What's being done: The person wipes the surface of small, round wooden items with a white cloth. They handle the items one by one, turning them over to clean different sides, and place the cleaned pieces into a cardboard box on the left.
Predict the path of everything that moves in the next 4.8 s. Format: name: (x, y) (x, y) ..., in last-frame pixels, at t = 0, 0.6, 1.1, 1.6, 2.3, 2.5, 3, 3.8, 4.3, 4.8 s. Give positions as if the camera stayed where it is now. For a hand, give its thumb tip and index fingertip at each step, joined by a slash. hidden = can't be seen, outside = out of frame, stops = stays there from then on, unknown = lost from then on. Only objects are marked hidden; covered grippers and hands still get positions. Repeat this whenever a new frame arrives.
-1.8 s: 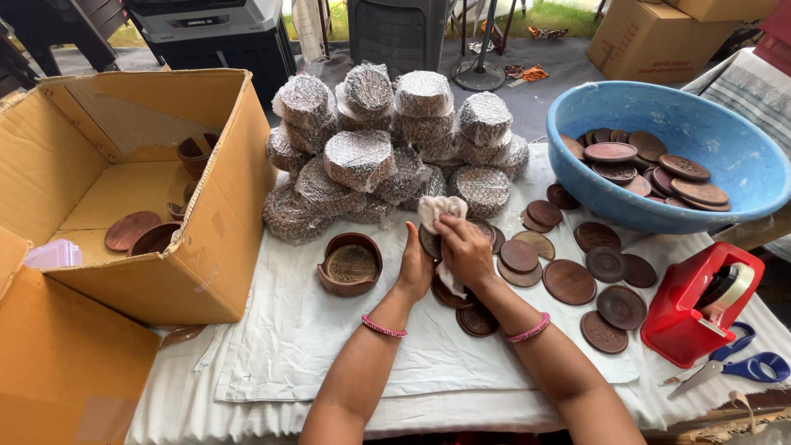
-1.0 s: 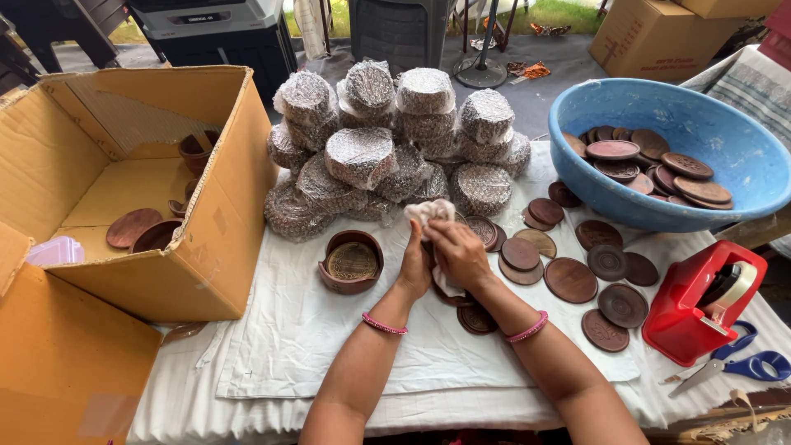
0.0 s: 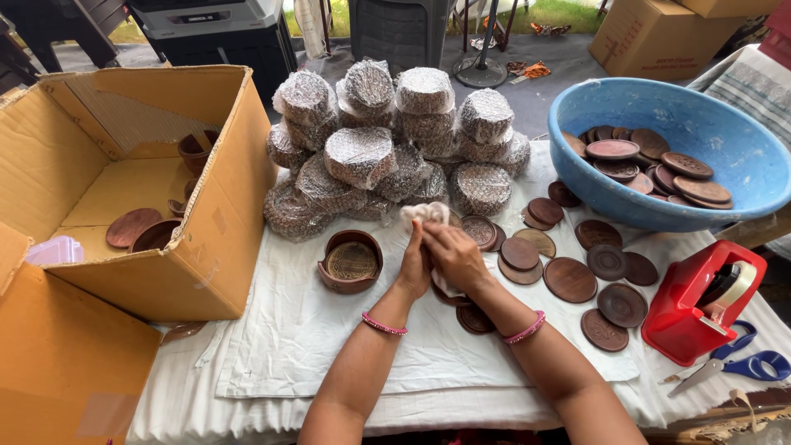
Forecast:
white wiping cloth: (426, 216) (441, 211) (431, 213) (433, 216) (449, 230) (430, 228) (437, 223) (450, 218) (441, 213) (440, 218)
carved olive-brown wooden coaster: (425, 244) (431, 245) (424, 242) (421, 242) (430, 231) (428, 220) (426, 241) (433, 234) (428, 234) (415, 225)
left hand: (412, 223)/(440, 219) (416, 224)/(442, 217) (401, 221)/(436, 213) (401, 222)/(435, 216) (402, 220)/(437, 213) (399, 223)/(434, 225) (408, 223)/(440, 218) (414, 224)/(441, 217) (408, 224)/(437, 213) (383, 221)/(416, 210)
right hand: (429, 244)/(421, 227) (441, 236)/(434, 222) (430, 241)/(423, 225) (429, 245)/(421, 227) (448, 235)/(445, 215) (423, 258)/(415, 237) (436, 245)/(428, 228) (448, 227)/(448, 209) (436, 235)/(439, 205) (445, 243)/(437, 232)

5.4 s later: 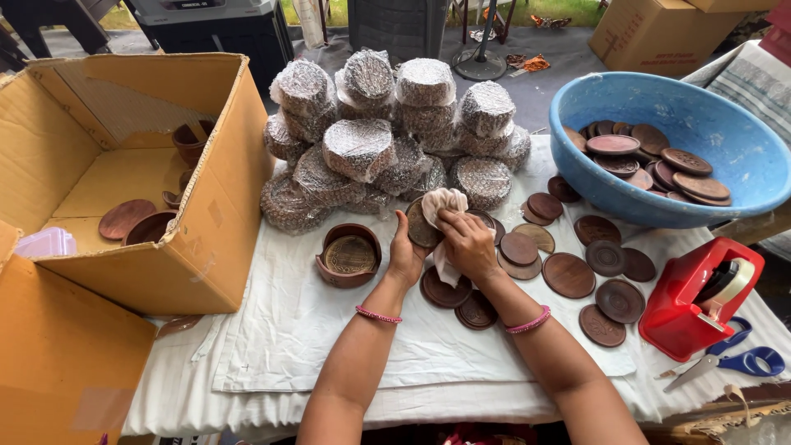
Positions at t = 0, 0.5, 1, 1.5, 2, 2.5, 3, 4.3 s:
white wiping cloth: (442, 208) (442, 202) (446, 203) (431, 226) (450, 197) (437, 206) (432, 209) (448, 205)
left hand: (395, 212)/(427, 205) (397, 211)/(427, 204) (407, 210)/(430, 196) (385, 207)/(418, 203) (409, 210)/(435, 204) (408, 210)/(427, 193) (404, 211)/(431, 202) (403, 210)/(417, 192)
right hand: (444, 233)/(438, 219) (440, 231)/(434, 209) (447, 226)/(441, 202) (432, 248)/(429, 242) (443, 223)/(439, 198) (435, 230)/(431, 207) (431, 236)/(426, 215) (447, 225)/(442, 205)

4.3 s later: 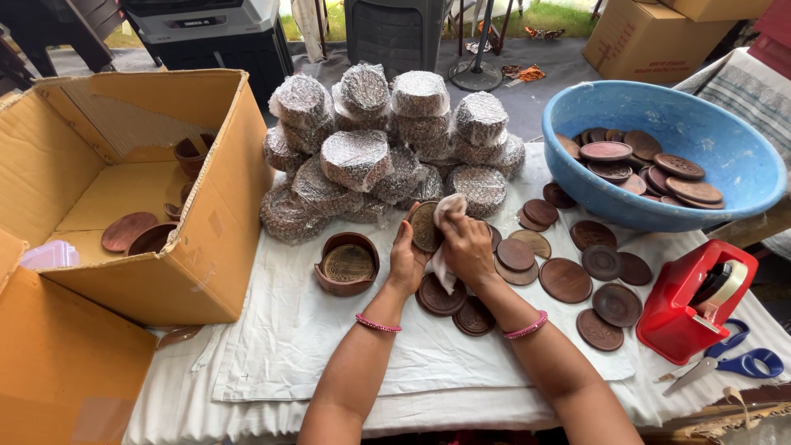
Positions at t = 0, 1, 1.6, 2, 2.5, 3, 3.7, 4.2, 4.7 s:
white wiping cloth: (447, 215) (445, 219) (445, 222) (446, 215) (442, 214) (438, 244) (447, 233) (452, 223) (433, 246)
left hand: (403, 221)/(417, 202) (404, 223)/(423, 213) (400, 221)/(417, 208) (417, 223)/(433, 213) (412, 222)/(429, 206) (396, 224)/(411, 215) (398, 223)/(412, 211) (412, 223)/(427, 210) (401, 221)/(414, 209)
right hand: (447, 234)/(442, 215) (446, 239)/(439, 218) (443, 241)/(437, 225) (443, 236)/(438, 213) (441, 236)/(434, 214) (436, 251)/(437, 248) (445, 243)/(441, 228) (454, 236)/(448, 215) (435, 256)/(431, 249)

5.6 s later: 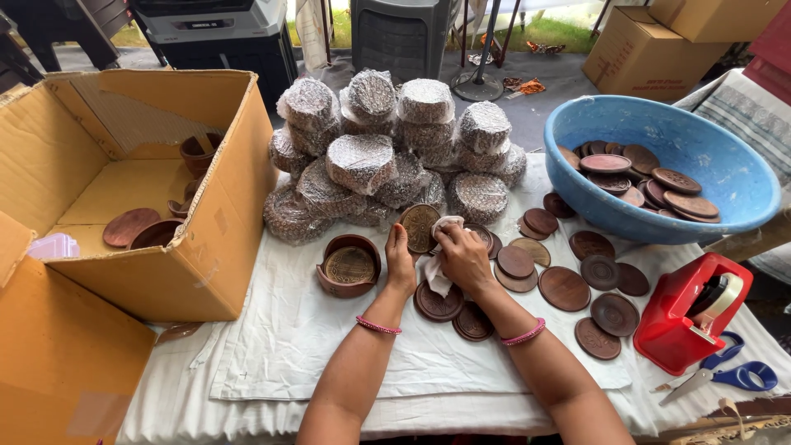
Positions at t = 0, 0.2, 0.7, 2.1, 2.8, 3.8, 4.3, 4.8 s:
white wiping cloth: (444, 235) (453, 220) (432, 252) (450, 232) (446, 223) (446, 222) (433, 228) (422, 231)
left hand: (397, 225)/(410, 216) (418, 227)/(433, 220) (400, 227)/(412, 213) (401, 225)/(418, 218) (416, 228)/(434, 222) (417, 228)/(430, 221) (407, 226)/(420, 211) (391, 227)/(405, 219)
right hand: (443, 249)/(436, 231) (452, 237)/(450, 212) (434, 263)/(427, 255) (450, 244)/(447, 228) (444, 239)/(439, 218) (441, 240)/(435, 217) (429, 249)/(422, 228) (423, 267)/(405, 249)

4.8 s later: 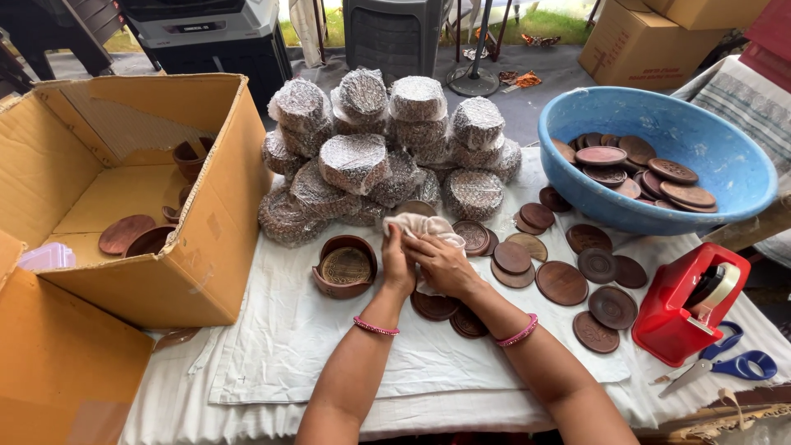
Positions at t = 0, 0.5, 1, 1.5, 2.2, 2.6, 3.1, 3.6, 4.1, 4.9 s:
white wiping cloth: (420, 229) (440, 275) (430, 228) (436, 219) (435, 221) (437, 237) (432, 244) (435, 245) (519, 268) (398, 246)
carved olive-brown wooden coaster: (415, 215) (431, 234) (423, 215) (418, 233) (418, 236) (417, 239) (344, 267) (343, 284) stops
smooth reddish-brown wooden coaster: (561, 283) (561, 283) (561, 283) (561, 283) (561, 283) (561, 283) (561, 283) (561, 283) (561, 283) (389, 217)
left hand: (390, 225)/(404, 217) (407, 225)/(415, 221) (380, 223)/(423, 218) (397, 223)/(427, 217) (394, 223)/(427, 215) (412, 232)/(416, 225) (339, 269)/(333, 235) (360, 267)/(343, 220) (369, 284)/(340, 224) (360, 220)/(405, 217)
right hand: (422, 265)/(404, 247) (435, 234)/(431, 226) (415, 261)/(407, 244) (419, 249)/(421, 226) (417, 251)/(418, 222) (443, 242)/(442, 233) (434, 247)/(435, 237) (435, 247)/(436, 238) (497, 253)/(511, 232) (403, 266)/(388, 249)

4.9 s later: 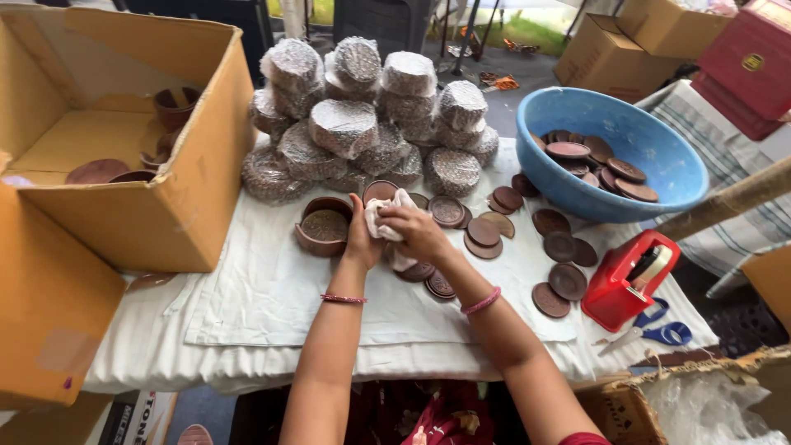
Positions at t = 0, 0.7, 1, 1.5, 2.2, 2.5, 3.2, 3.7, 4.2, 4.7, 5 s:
white wiping cloth: (387, 220) (423, 208) (415, 221) (421, 204) (421, 213) (421, 218) (420, 237) (427, 198) (421, 205) (408, 214) (433, 196)
smooth reddish-brown wooden coaster: (379, 197) (403, 202) (402, 215) (409, 192) (404, 212) (406, 195) (399, 202) (401, 217) (403, 194) (386, 191) (404, 214)
left hand: (352, 194)/(395, 196) (382, 194)/(407, 186) (393, 195)/(422, 199) (380, 185)/(413, 190) (384, 189)/(414, 192) (384, 190)/(409, 194) (374, 192)/(398, 188) (383, 190)/(413, 193) (368, 190)/(401, 198) (360, 190)/(395, 192) (388, 195)/(410, 192)
right hand: (391, 240)/(377, 222) (423, 221)/(421, 204) (418, 219)/(413, 198) (398, 226)/(387, 210) (411, 219)/(405, 201) (399, 237)/(393, 225) (414, 231)/(412, 220) (414, 215)/(403, 192) (404, 232)/(385, 214) (405, 245)/(383, 225) (423, 215)/(415, 193)

